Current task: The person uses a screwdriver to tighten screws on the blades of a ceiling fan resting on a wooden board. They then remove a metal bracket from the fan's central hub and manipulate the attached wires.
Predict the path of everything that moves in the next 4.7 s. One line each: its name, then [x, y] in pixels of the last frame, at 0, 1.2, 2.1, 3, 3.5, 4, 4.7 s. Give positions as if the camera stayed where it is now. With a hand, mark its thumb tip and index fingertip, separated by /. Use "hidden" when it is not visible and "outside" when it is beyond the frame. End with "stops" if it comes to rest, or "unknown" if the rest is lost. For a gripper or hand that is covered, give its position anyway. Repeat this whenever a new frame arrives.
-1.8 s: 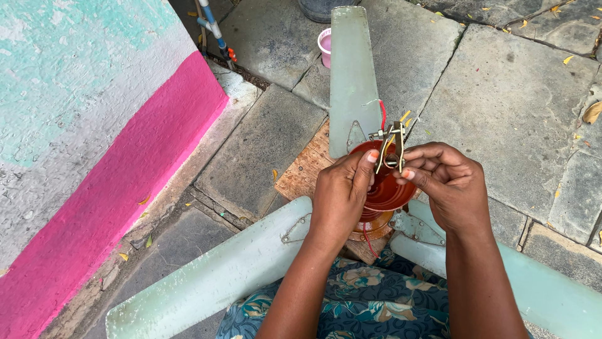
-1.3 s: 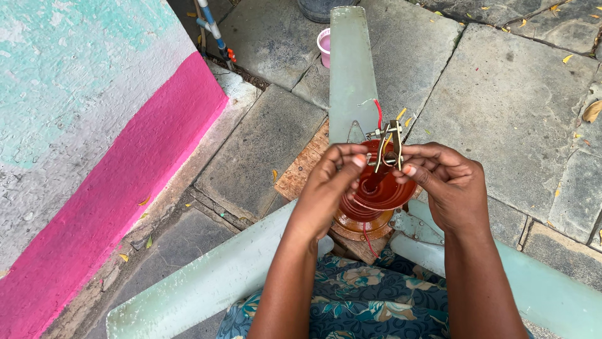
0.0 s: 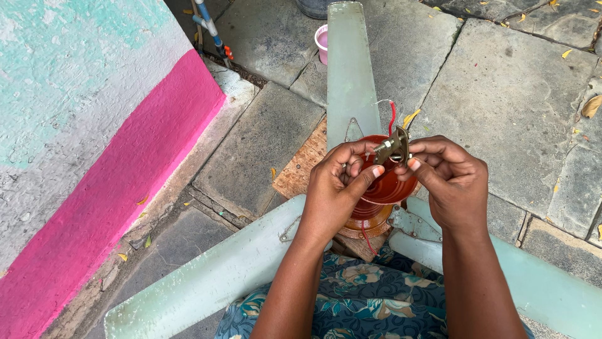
metal shackle bracket: [393, 148] [401, 144] [401, 145] [413, 161] [418, 164] [425, 235] outside
long steel bolt: [398, 157] [416, 157] hidden hidden hidden hidden hidden
left hand: [379, 172]/[376, 150] [384, 173]/[379, 152] [390, 173]/[385, 154] [395, 178]/[390, 155] [388, 171]/[386, 155] [424, 268]/[415, 223] outside
right hand: [414, 161]/[412, 150] [423, 161]/[420, 153] [419, 162]/[425, 155] [445, 157]/[427, 144] [444, 151]/[419, 162] [429, 231]/[422, 225] outside

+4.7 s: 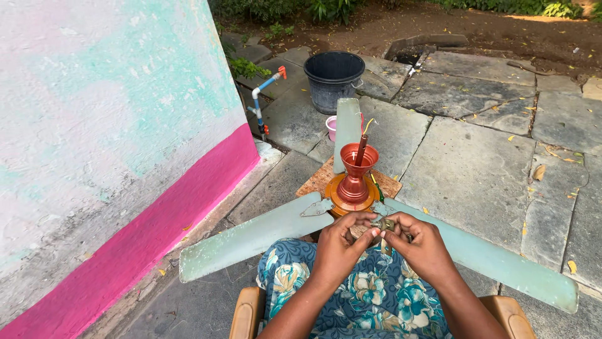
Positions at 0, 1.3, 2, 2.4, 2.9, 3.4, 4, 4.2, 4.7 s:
metal shackle bracket: [378, 227] [364, 193] [360, 145] [363, 152] [350, 149] [350, 151] [363, 147] stops
long steel bolt: hidden hidden [389, 142] [391, 153] [364, 166] [372, 162] [376, 159] [378, 158] [381, 156]
left hand: [375, 233]/[373, 218] [357, 182]/[360, 179] [353, 137]/[354, 135] [361, 138]/[357, 143] [335, 133]/[341, 138] [339, 134]/[344, 140] [351, 144]/[353, 138] [348, 142]/[357, 145] [357, 154]/[354, 141]
right hand: [383, 234]/[382, 227] [372, 185]/[367, 189] [368, 146]/[367, 140] [367, 166]/[369, 152] [348, 169]/[354, 151] [353, 165]/[355, 150] [375, 144]/[369, 159] [379, 142]/[374, 158] [366, 158]/[365, 151]

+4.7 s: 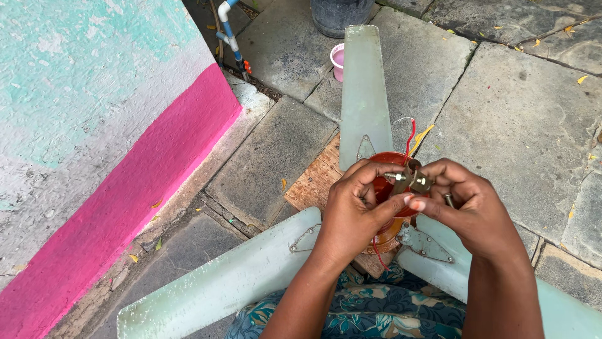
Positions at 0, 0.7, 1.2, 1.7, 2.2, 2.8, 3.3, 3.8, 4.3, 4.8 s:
metal shackle bracket: [412, 182] [417, 167] [408, 166] [405, 167] [400, 172] [407, 171] [407, 166] [392, 155] [399, 154] [412, 162]
long steel bolt: [450, 201] [464, 187] [458, 186] [459, 186] [451, 189] [460, 188] [455, 184] [450, 181] [424, 185] [419, 183]
left hand: [404, 201]/[400, 172] [400, 181]/[403, 156] [394, 176]/[390, 152] [395, 185]/[388, 162] [387, 188]/[389, 158] [392, 192]/[391, 164] [383, 165]/[389, 162] [373, 158]/[384, 158] [382, 162]/[392, 163] [395, 171]/[403, 169]
right hand: [418, 202]/[416, 182] [419, 179]/[430, 159] [410, 182]/[423, 164] [412, 185]/[424, 166] [406, 188]/[419, 170] [416, 189]/[427, 168] [430, 176]/[429, 174] [440, 185]/[429, 180] [429, 201]/[439, 192] [419, 201]/[433, 196]

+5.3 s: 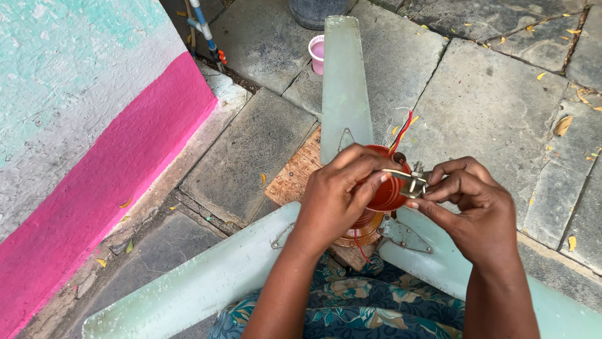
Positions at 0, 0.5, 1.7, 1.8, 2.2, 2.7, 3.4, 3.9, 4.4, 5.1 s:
metal shackle bracket: [409, 181] [377, 192] [379, 188] [378, 189] [377, 191] [397, 189] [399, 185] [424, 185] [463, 187] [410, 182]
long steel bolt: [423, 188] [397, 196] [395, 191] [394, 191] [393, 191] [408, 181] [416, 173] [427, 171] [459, 171] [416, 170]
left hand: [384, 179]/[394, 167] [359, 194]/[365, 182] [369, 193]/[390, 153] [366, 195]/[382, 157] [371, 194]/[386, 158] [377, 196]/[387, 161] [367, 176]/[384, 159] [379, 171]/[378, 149] [379, 177]/[377, 157] [378, 172]/[371, 154]
right hand: [415, 203]/[427, 198] [392, 214]/[404, 205] [388, 206]/[403, 199] [389, 207]/[403, 200] [390, 207]/[402, 199] [412, 191]/[423, 186] [420, 177]/[429, 178] [439, 178]/[446, 178] [468, 174]/[471, 178] [425, 180]/[436, 179]

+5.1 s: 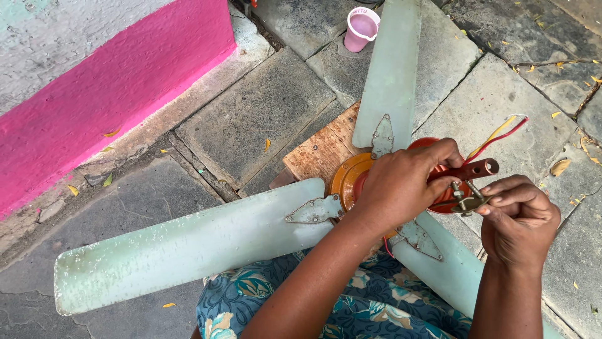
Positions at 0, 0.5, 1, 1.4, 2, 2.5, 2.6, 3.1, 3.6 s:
metal shackle bracket: [465, 202] [465, 203] [468, 206] [491, 203] [484, 190] [469, 210] [473, 208] [478, 193] [475, 192]
long steel bolt: [475, 191] [476, 195] [478, 199] [498, 193] [501, 185] [486, 206] [490, 203] [502, 191] [499, 195]
left hand: [452, 184]/[453, 162] [455, 189]/[462, 167] [451, 185]/[458, 160] [466, 205]/[474, 175] [473, 196]/[469, 184] [454, 211]/[468, 196] [457, 207]/[465, 195] [488, 209]/[468, 187] [467, 206]/[466, 193]
right hand: [482, 205]/[497, 207] [475, 205]/[490, 208] [495, 217]/[504, 215] [520, 207]/[522, 208] [518, 202]/[523, 202] [498, 224]/[511, 217] [505, 218]/[514, 218] [520, 188]/[516, 187] [516, 190]/[511, 188]

